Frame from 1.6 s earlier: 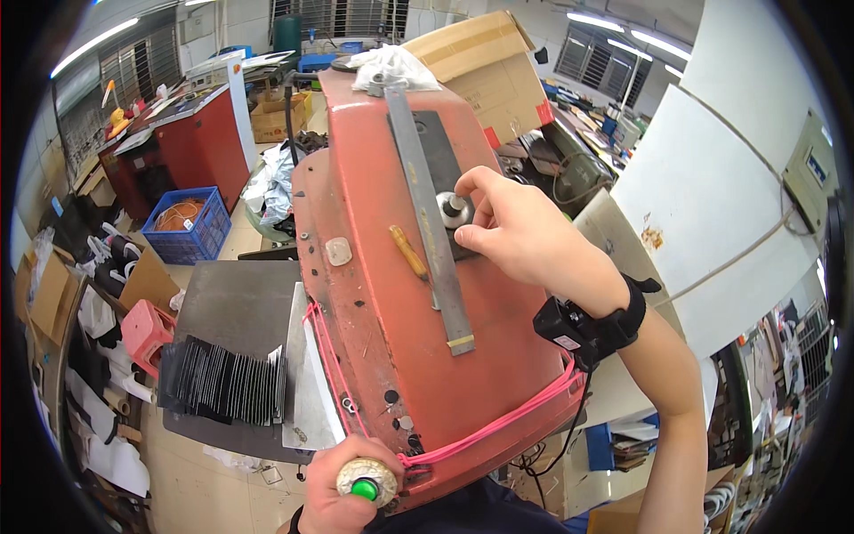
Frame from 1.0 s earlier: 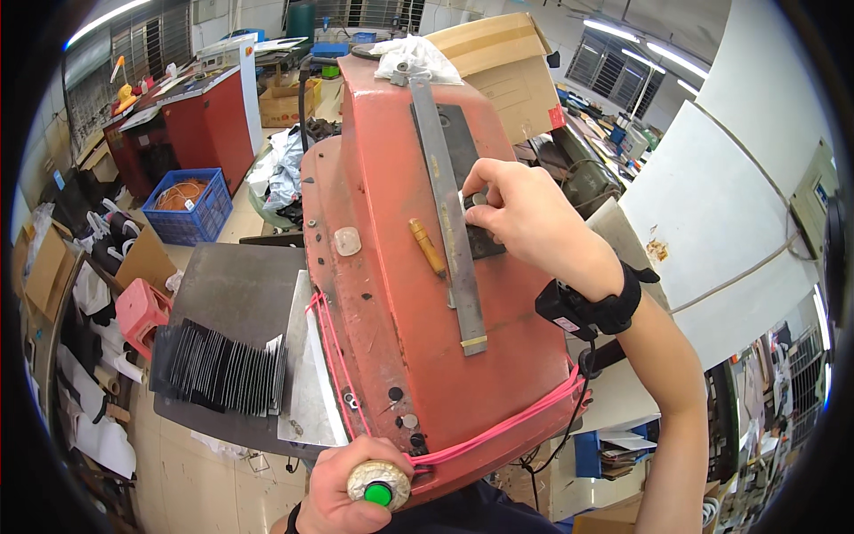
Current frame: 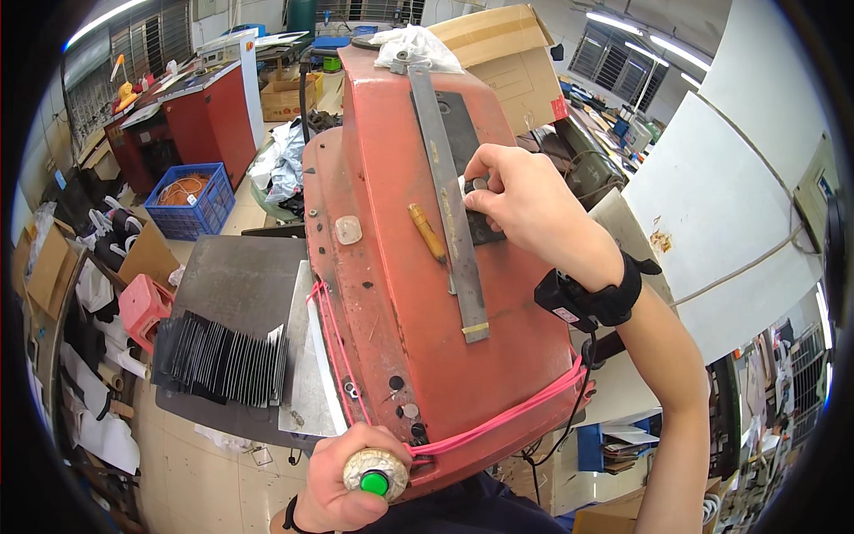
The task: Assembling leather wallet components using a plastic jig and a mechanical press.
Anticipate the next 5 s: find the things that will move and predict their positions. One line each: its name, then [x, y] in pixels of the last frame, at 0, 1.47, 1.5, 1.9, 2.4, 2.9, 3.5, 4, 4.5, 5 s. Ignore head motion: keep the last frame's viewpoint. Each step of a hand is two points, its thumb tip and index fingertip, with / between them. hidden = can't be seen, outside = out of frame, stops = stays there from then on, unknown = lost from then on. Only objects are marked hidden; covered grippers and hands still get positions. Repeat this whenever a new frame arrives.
red press swing head: [419, 256] [416, 273] [417, 272] [446, 258] [504, 241] [508, 240] [511, 240] [519, 239] stops
round metal adjustment knob: [475, 187] [466, 205] [466, 205] [466, 205] [466, 205] hidden hidden hidden hidden hidden
black leather card-slot panel with white backing: hidden hidden hidden hidden [421, 368] [421, 368] [421, 368] [421, 368] [419, 374] [400, 394]
thin leather offcut strip: hidden hidden hidden hidden hidden [407, 350] [407, 352] [452, 430] [473, 441] [472, 422]
left hand: [380, 506]/[404, 456] [372, 476]/[393, 456] [372, 481]/[395, 453] [519, 514]/[496, 417] [404, 401]/[398, 394] [381, 384]/[371, 386] [378, 381]/[372, 387] [434, 436]/[427, 430] [399, 376]/[400, 357] [372, 403]/[370, 390]
right hand: [472, 198]/[475, 178] [651, 315]/[628, 313] [653, 314]/[630, 312] [673, 279]/[649, 270] [653, 364]/[617, 328] [673, 319]/[648, 290] [673, 297]/[655, 273] [469, 425]/[463, 410] [497, 432]/[492, 433] [490, 430]/[488, 433]

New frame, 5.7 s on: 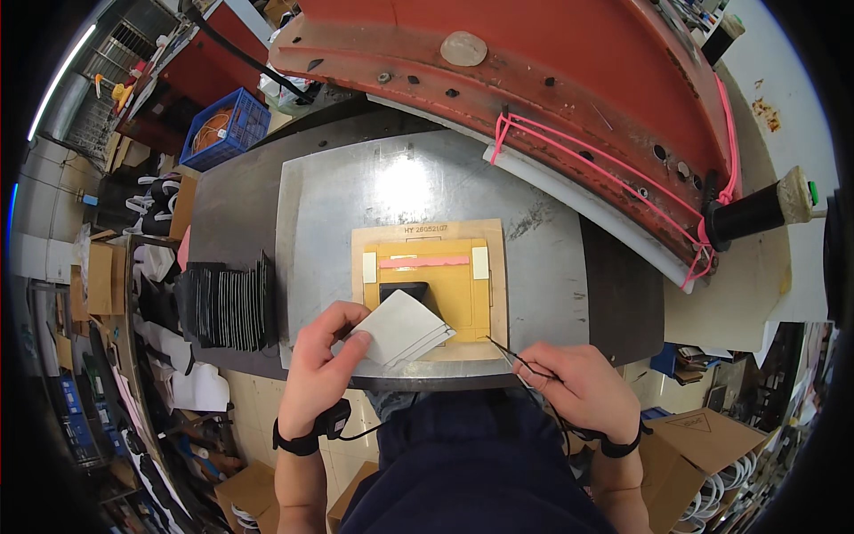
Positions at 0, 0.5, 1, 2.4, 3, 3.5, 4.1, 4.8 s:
black leather card-slot panel with white backing: [402, 330] [416, 313] [431, 291] [421, 280] [391, 282] [362, 321] [409, 375] [398, 397]
thin leather offcut strip: [515, 358] [516, 354] [540, 318] [564, 313] [562, 309] [574, 315] [470, 368] [450, 373]
left hand: [365, 337]/[367, 325] [387, 317]/[388, 296] [415, 287]/[431, 258] [421, 306]/[419, 269] [369, 285]/[371, 270] [320, 323]/[310, 292] [381, 363]/[385, 327] [430, 447]/[406, 345]
right hand: [525, 374]/[520, 366] [526, 367]/[521, 362] [548, 344]/[545, 338] [555, 351]/[549, 353] [554, 345]/[548, 346] [561, 350]/[557, 353] [444, 426]/[441, 402] [419, 439]/[422, 419]

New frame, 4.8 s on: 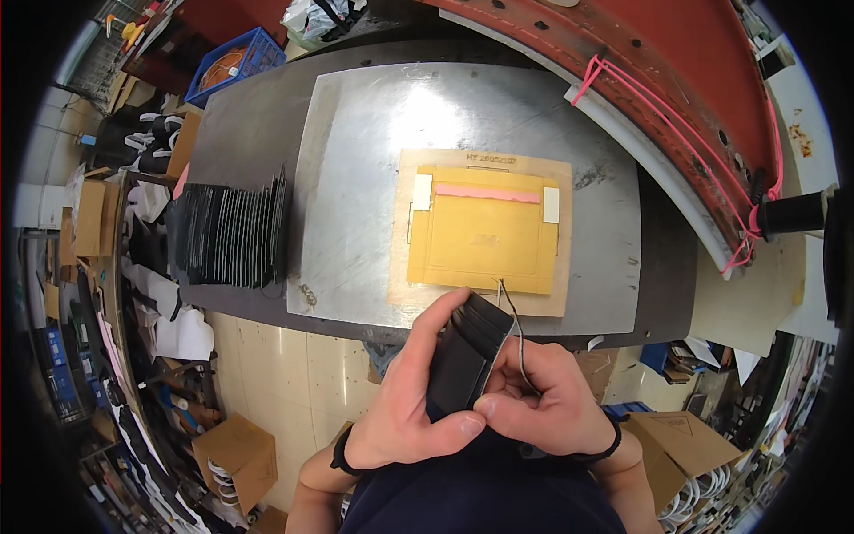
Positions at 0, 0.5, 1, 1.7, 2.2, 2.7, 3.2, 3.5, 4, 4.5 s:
black leather card-slot panel with white backing: [467, 352] [481, 348] [490, 341] [486, 337] [485, 342] [481, 355] [477, 360] [463, 342] [444, 340] [445, 350]
thin leather offcut strip: [516, 327] [545, 318] [563, 333] [557, 329] [554, 333] [529, 347] [527, 365] [536, 347] [515, 308] [517, 302]
left hand: [487, 418]/[457, 291] [379, 401]/[441, 292] [318, 374]/[438, 290] [286, 361]/[421, 290] [297, 363]/[425, 293] [352, 379]/[453, 302] [499, 443]/[445, 302] [461, 394]/[411, 297] [419, 360]/[367, 292] [411, 359]/[396, 339]
right hand: [473, 408]/[474, 383] [502, 394]/[499, 382] [523, 384]/[514, 372] [525, 375]/[520, 372] [519, 380]/[514, 375] [494, 401]/[483, 378] [491, 413]/[491, 391] [498, 390]/[511, 382] [494, 353]/[522, 361] [494, 351]/[523, 365]

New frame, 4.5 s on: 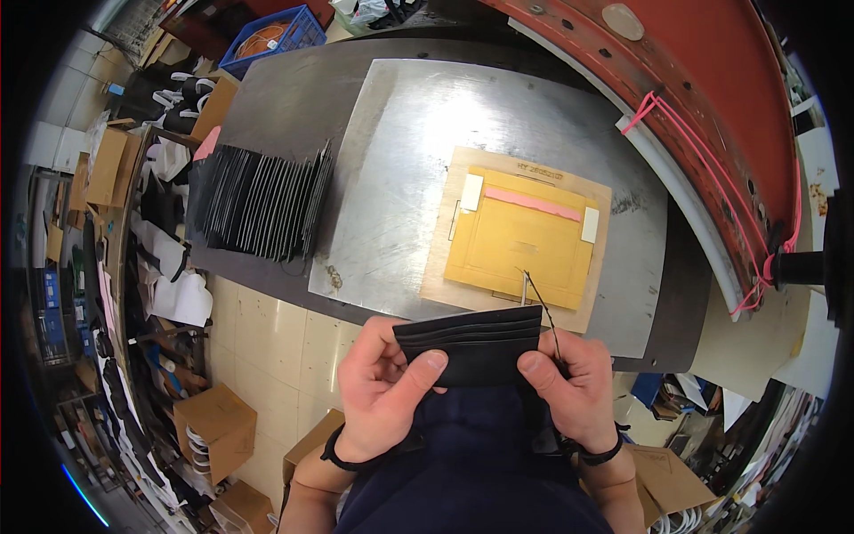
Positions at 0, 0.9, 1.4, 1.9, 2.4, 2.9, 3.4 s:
black leather card-slot panel with white backing: [471, 348] [466, 351] [480, 363] [474, 354] [473, 353] [477, 362] [462, 341]
thin leather offcut strip: [546, 311] [530, 311] [541, 307] [529, 317] [526, 308] [583, 280] [527, 338]
left hand: [437, 354]/[424, 332] [423, 343]/[427, 309] [429, 348]/[451, 334] [427, 331]/[446, 324] [437, 338]/[429, 293] [437, 360]/[426, 290] [422, 347]/[395, 288]
right hand: [518, 355]/[542, 373] [514, 364]/[531, 378] [528, 362]/[554, 379] [498, 390]/[530, 395] [525, 368]/[521, 377] [565, 338]/[517, 302] [487, 397]/[529, 398]

